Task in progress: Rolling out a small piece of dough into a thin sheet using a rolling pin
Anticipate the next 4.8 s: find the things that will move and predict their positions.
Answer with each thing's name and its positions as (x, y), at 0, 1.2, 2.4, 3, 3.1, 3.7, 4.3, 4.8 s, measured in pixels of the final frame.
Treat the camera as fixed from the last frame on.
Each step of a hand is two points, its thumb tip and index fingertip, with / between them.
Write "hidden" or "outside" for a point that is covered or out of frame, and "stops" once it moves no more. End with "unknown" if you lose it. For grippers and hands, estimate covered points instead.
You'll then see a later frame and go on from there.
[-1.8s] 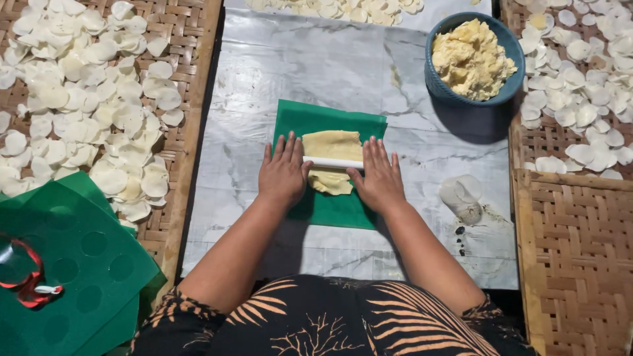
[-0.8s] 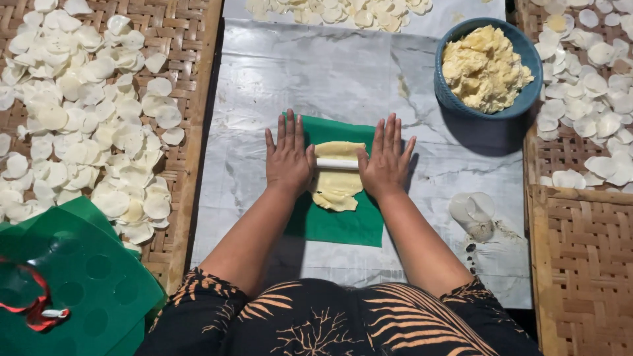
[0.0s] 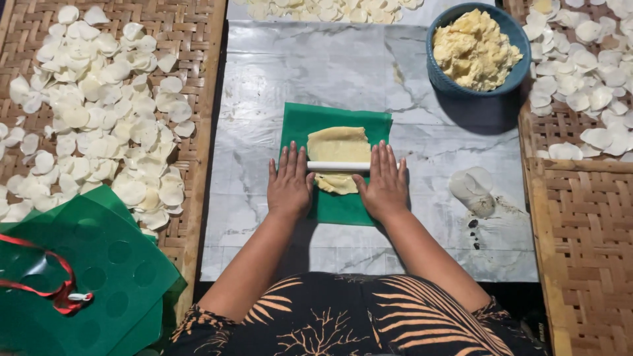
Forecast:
white rolling pin: (338, 166) (337, 159) (336, 136) (336, 146) (338, 128) (342, 120) (341, 135) (337, 153)
small plain green plastic sheet: (334, 164) (334, 164) (335, 161) (333, 154) (336, 151) (334, 154) (337, 158) (331, 157)
left hand: (314, 174)/(303, 150) (312, 156)/(303, 132) (314, 107)/(298, 83) (307, 148)/(306, 139) (307, 130)/(307, 122) (317, 115)/(313, 90) (319, 109)/(310, 85) (316, 153)/(307, 127)
right hand: (352, 177)/(374, 148) (353, 158)/(368, 131) (348, 115)/(371, 87) (370, 155)/(359, 138) (373, 137)/(362, 121) (353, 135)/(368, 104) (362, 110)/(373, 91) (358, 149)/(367, 122)

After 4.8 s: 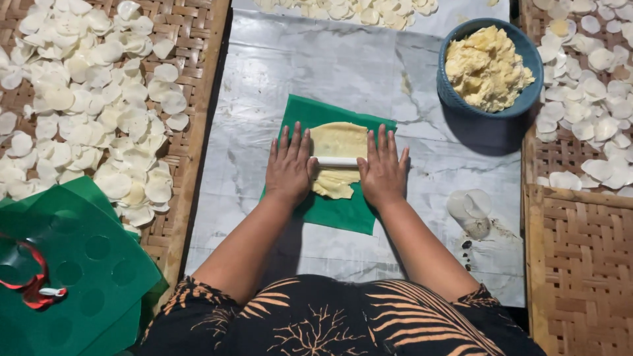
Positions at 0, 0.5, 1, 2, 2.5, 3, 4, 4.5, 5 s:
white rolling pin: (336, 161) (327, 171) (340, 148) (333, 171) (342, 182) (341, 176) (337, 184) (336, 189) (336, 173)
flattened piece of yellow dough: (336, 158) (334, 163) (335, 166) (336, 154) (338, 156) (337, 158) (340, 175) stops
small plain green plastic sheet: (329, 163) (328, 170) (329, 165) (329, 165) (329, 165) (329, 165) (333, 183) stops
left hand: (315, 160)/(308, 131) (310, 224)/(309, 205) (328, 200)/(327, 193) (281, 138)/(281, 121) (317, 173)/(311, 144) (317, 157)/(307, 134) (319, 152)/(307, 121) (317, 164)/(300, 137) (312, 126)/(293, 99)
right hand: (359, 159)/(370, 132) (365, 176)/(356, 166) (379, 172)/(372, 157) (371, 179)/(364, 169) (358, 200)/(373, 166) (355, 184)/(373, 154) (355, 177)/(376, 148) (355, 185)/(372, 159) (350, 142)/(370, 113)

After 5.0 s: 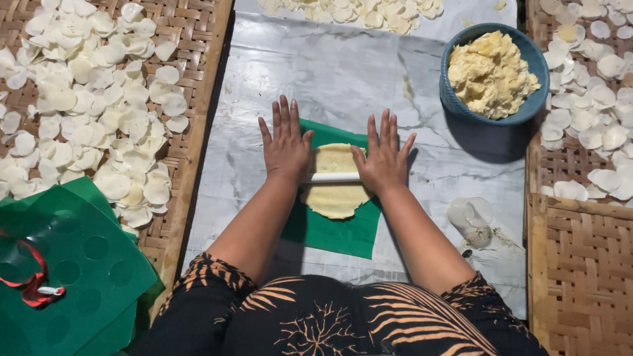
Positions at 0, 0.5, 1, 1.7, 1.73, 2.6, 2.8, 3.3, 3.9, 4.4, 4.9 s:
white rolling pin: (335, 178) (338, 194) (336, 206) (336, 183) (336, 180) (334, 184) (340, 186) (336, 195) (333, 214) (337, 171) (337, 151)
left hand: (312, 130)/(293, 102) (314, 172)/(300, 140) (314, 176)/(297, 144) (316, 164)/(309, 137) (316, 159)/(308, 132) (311, 168)/(299, 136) (309, 131)/(290, 103) (301, 164)/(296, 131) (297, 218)/(296, 193) (304, 169)/(304, 152) (313, 138)/(300, 116)
right hand: (350, 147)/(370, 117) (355, 197)/(374, 170) (360, 190)/(372, 164) (354, 176)/(373, 151) (353, 172)/(372, 146) (355, 183)/(372, 155) (380, 144)/(397, 122) (366, 172)/(376, 147) (364, 224)/(362, 209) (364, 186)/(369, 161) (357, 144)/(376, 121)

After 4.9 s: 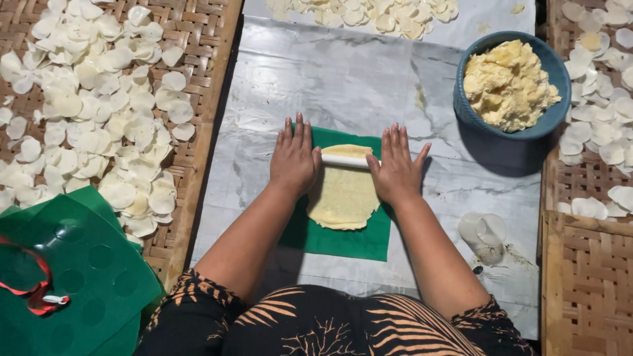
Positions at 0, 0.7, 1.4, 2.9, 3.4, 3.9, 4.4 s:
white rolling pin: (345, 161) (349, 145) (347, 169) (342, 207) (336, 224) (339, 224) (353, 141)
left hand: (321, 148)/(308, 124) (323, 111)/(313, 83) (315, 131)/(300, 102) (318, 177)/(301, 144) (309, 219)/(299, 189) (294, 219)/(298, 210) (310, 134)/(316, 129)
right hand: (366, 155)/(386, 131) (369, 121)/(390, 93) (381, 147)/(397, 129) (372, 180)/(383, 155) (364, 221)/(376, 193) (377, 239)/(377, 225) (386, 156)/(388, 141)

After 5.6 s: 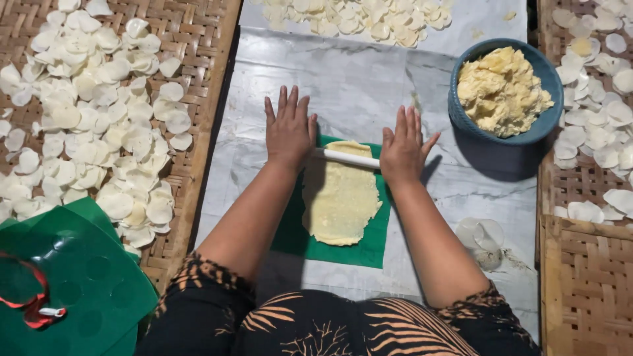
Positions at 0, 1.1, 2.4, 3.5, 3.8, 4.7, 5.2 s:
white rolling pin: (348, 158) (344, 181) (334, 223) (332, 239) (335, 238) (349, 204) (340, 223)
left hand: (317, 115)/(307, 97) (317, 136)/(300, 108) (301, 203)/(294, 171) (302, 239)/(298, 209) (293, 230)/(293, 222) (329, 174)/(315, 142) (313, 217)/(307, 188)
right hand: (385, 129)/(401, 109) (377, 148)/(398, 127) (367, 205)/(380, 179) (355, 240)/(370, 210) (363, 253)/(370, 238) (375, 180)/(387, 156) (364, 227)/(382, 200)

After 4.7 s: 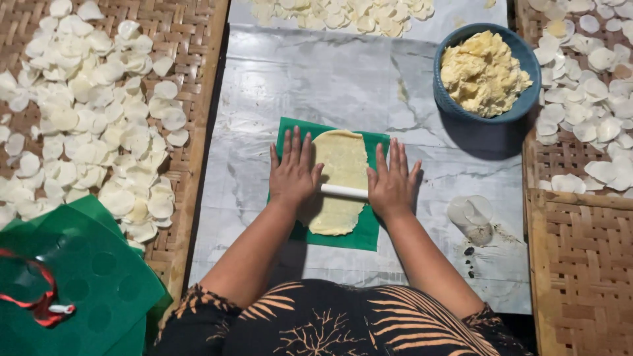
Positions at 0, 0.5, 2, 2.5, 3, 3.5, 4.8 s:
white rolling pin: (344, 192) (337, 210) (333, 194) (334, 169) (331, 169) (335, 187) (330, 225)
left hand: (323, 164)/(309, 135) (310, 206)/(303, 180) (296, 195)/(299, 181) (312, 152)/(294, 130) (310, 155)/(293, 128) (302, 166)/(285, 142) (308, 252)/(291, 202)
right hand: (367, 168)/(378, 145) (359, 213)/(376, 187) (365, 206)/(362, 192) (350, 149)/(366, 123) (348, 153)/(367, 123) (371, 165)/(381, 144) (359, 237)/(363, 211)

